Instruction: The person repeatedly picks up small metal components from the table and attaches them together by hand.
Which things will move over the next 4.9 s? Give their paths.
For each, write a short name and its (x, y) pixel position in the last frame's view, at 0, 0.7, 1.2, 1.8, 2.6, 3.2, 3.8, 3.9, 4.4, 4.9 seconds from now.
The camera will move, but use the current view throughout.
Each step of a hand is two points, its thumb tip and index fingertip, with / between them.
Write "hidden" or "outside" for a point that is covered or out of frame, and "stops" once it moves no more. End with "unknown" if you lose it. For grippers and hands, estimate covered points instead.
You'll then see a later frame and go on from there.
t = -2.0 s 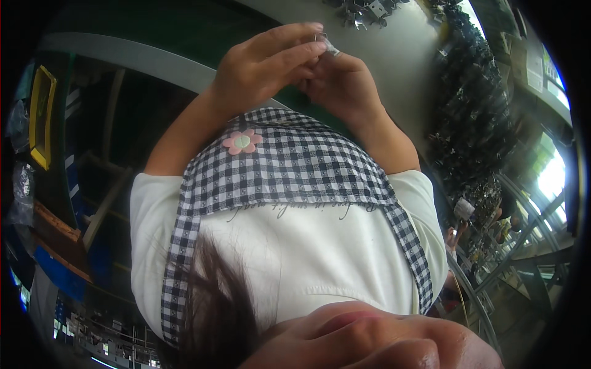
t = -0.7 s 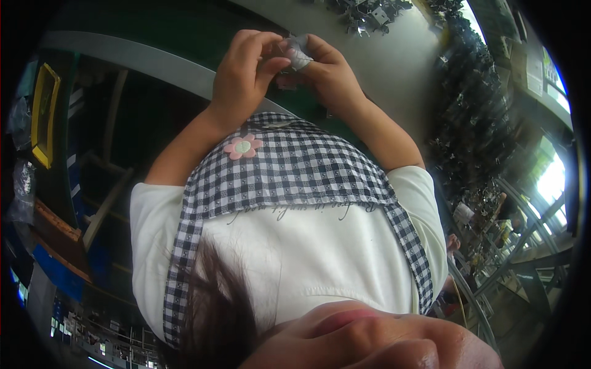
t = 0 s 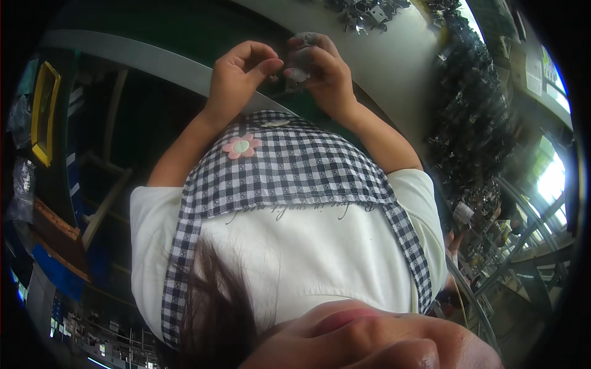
square metal plate: hidden hidden hidden hidden (302, 61) (296, 53) (290, 65) (281, 72) (298, 81) (322, 97)
small metal bracket: (295, 61) (283, 67) (288, 63) (324, 70) (308, 59) (302, 54) (296, 67) hidden hidden hidden
small metal bracket: hidden hidden hidden hidden hidden hidden hidden hidden (325, 58) (291, 45)
left hand: (276, 63)/(276, 56) (275, 63)/(279, 50) (281, 66)/(289, 53) outside (292, 71)/(301, 48) (287, 65)/(298, 40) (300, 76)/(292, 41) (294, 78)/(278, 44) (322, 65)/(328, 44) (281, 64)/(292, 42)
right hand: (287, 73)/(288, 56) (284, 78)/(284, 62) (287, 83)/(287, 71) (330, 74)/(329, 65) (310, 59)/(304, 44) (302, 55)/(287, 49) (314, 58)/(305, 52) (350, 36)/(347, 23) (331, 56)/(329, 48) (295, 53)/(289, 46)

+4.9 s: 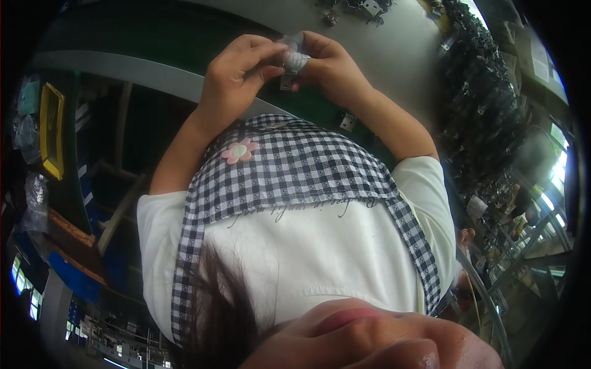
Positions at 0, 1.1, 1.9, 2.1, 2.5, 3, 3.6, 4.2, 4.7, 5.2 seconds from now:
square metal plate: hidden (279, 47) (284, 64) (280, 68) (274, 71) hidden hidden (294, 85) stops
small metal bracket: (285, 48) (297, 49) (289, 63) hidden hidden hidden hidden hidden hidden hidden
small metal bracket: hidden hidden hidden hidden hidden (295, 60) (277, 64) (325, 51) (331, 68) (296, 42)
left hand: (277, 68)/(285, 45) (276, 54)/(271, 32) (278, 73)/(285, 49) (296, 78)/(293, 42) (282, 74)/(271, 44) (294, 70)/(295, 49) (275, 73)/(280, 51) (314, 62)/(329, 47) outside (266, 30)/(261, 14)
right hand: (290, 56)/(284, 49) (305, 48)/(300, 34) (287, 57)/(284, 47) (291, 56)/(271, 59) (326, 37)/(327, 33) (315, 62)/(311, 46) (280, 68)/(280, 58) (332, 63)/(320, 48) (338, 72)/(333, 55) (307, 49)/(310, 30)

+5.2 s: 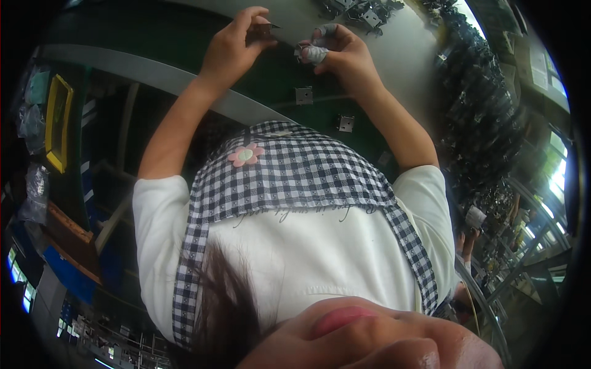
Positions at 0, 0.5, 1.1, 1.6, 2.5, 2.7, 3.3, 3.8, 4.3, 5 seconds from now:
square metal plate: (264, 30) (294, 63) (307, 69) (275, 78) hidden hidden (289, 92) stops
square metal plate: hidden hidden hidden hidden hidden hidden hidden (293, 66) (288, 75) (271, 75)
small metal bracket: hidden hidden hidden hidden (314, 66) (341, 75) (338, 5) (305, 64) hidden hidden
left hand: (272, 39)/(269, 24) (292, 69)/(298, 49) (315, 82)/(321, 45) (280, 80)/(265, 54) (305, 77)/(316, 56) (332, 61)/(346, 38) (289, 9)/(293, 0) (289, 75)/(295, 54) (283, 79)/(294, 60) (282, 82)/(270, 59)
right hand: (310, 58)/(314, 40) (309, 57)/(311, 44) (313, 60)/(295, 61) (336, 18)/(344, 13) (313, 75)/(310, 59) (346, 71)/(348, 63) (356, 10)/(358, 4) (311, 66)/(309, 51) (295, 69)/(296, 50) (323, 50)/(314, 39)

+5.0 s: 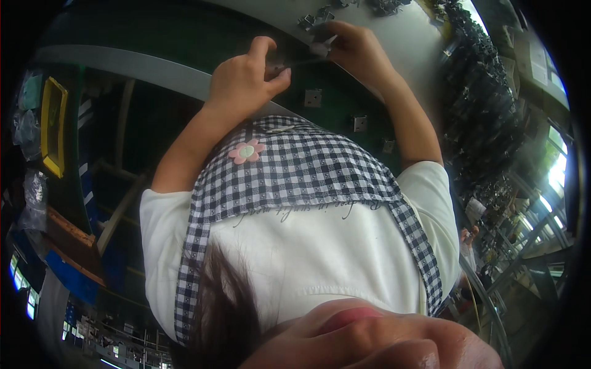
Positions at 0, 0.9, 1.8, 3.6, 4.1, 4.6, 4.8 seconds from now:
square metal plate: (274, 69) (322, 106) stops
square metal plate: hidden hidden (273, 27) hidden (295, 81) (273, 76) (273, 76)
small metal bracket: hidden (294, 56) (302, 48) hidden (299, 80) hidden hidden
left hand: (286, 76)/(273, 52) (290, 66)/(292, 47) (276, 36)/(272, 17) (289, 64)/(293, 42) (297, 99)/(298, 74) (340, 28)/outside (305, 36)/(323, 7)
right hand: (328, 43)/(318, 32) (299, 72)/(298, 64) (312, 49)/(316, 32) (290, 68)/(293, 57) (302, 81)/(294, 75) (396, 14)/(394, 8) (382, 3)/outside

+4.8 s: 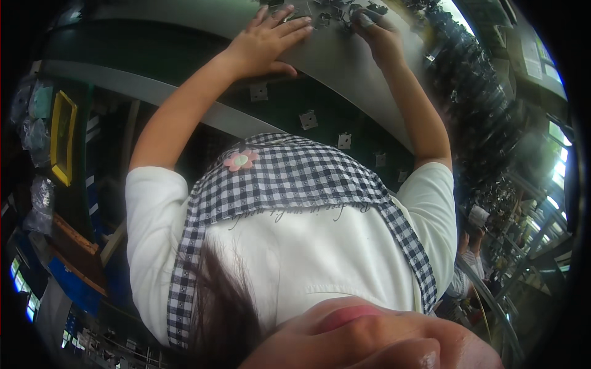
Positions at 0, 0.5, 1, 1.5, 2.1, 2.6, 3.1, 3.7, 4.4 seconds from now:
square metal plate: hidden hidden (275, 72) (279, 82) (253, 84) hidden hidden (311, 111) (311, 111)
small metal bracket: hidden (331, 42) (290, 70) hidden hidden hidden hidden hidden hidden
small metal bracket: hidden hidden hidden hidden hidden (266, 65) (271, 74) (291, 70) (288, 67)
left hand: (292, 56)/(306, 27) (272, 11)/outside (275, 81)/(279, 59) (274, 86)/(283, 66) (267, 86)/(256, 60) (271, 74)/(266, 55) (265, 84)/(270, 65) (252, 43)/(249, 3) (263, 68)/(261, 52)
right hand: (364, 17)/(358, 11) (337, 42)/(337, 30) (297, 69)/(292, 56) (285, 79)/(279, 63) (296, 71)/(293, 57) (285, 76)/(284, 50) (280, 76)/(267, 69) (300, 69)/(291, 61) (298, 76)/(303, 62)

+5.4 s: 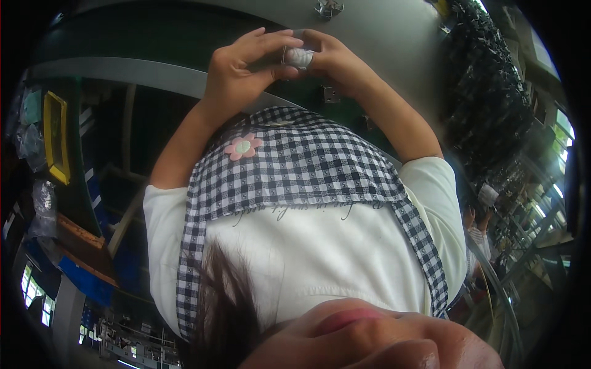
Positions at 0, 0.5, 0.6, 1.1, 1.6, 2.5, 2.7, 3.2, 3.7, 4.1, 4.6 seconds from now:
square metal plate: (284, 56) (279, 53) (259, 52) hidden hidden hidden hidden hidden hidden (302, 73) (302, 73)
small metal bracket: hidden hidden hidden (319, 23) (363, 15) (355, 18) (337, 26) (321, 52) (317, 54) (317, 55) (309, 41)
small metal bracket: (328, 8) (328, 8) (328, 8) (323, 13) (363, 10) (355, 9) (351, 6) stops
left hand: (288, 68)/(297, 42) (288, 66)/(272, 29) (269, 57)/(248, 28) (302, 20)/(304, 6) (310, 41)/(316, 33) (319, 53)/(322, 44) (310, 52)/(313, 42) (312, 48)/(313, 40) (300, 66)/(319, 48) outside (281, 51)/(287, 28)
right hand: (290, 53)/(283, 42) (305, 47)/(297, 38) (329, 30)/(326, 12) (325, 36)/(319, 30) (362, 27)/(360, 19) (367, 26)/(364, 17) (373, 19)/(374, 9) (333, 57)/(329, 48) (315, 58)/(309, 52) (325, 58)/(324, 43) (310, 46)/(310, 30)

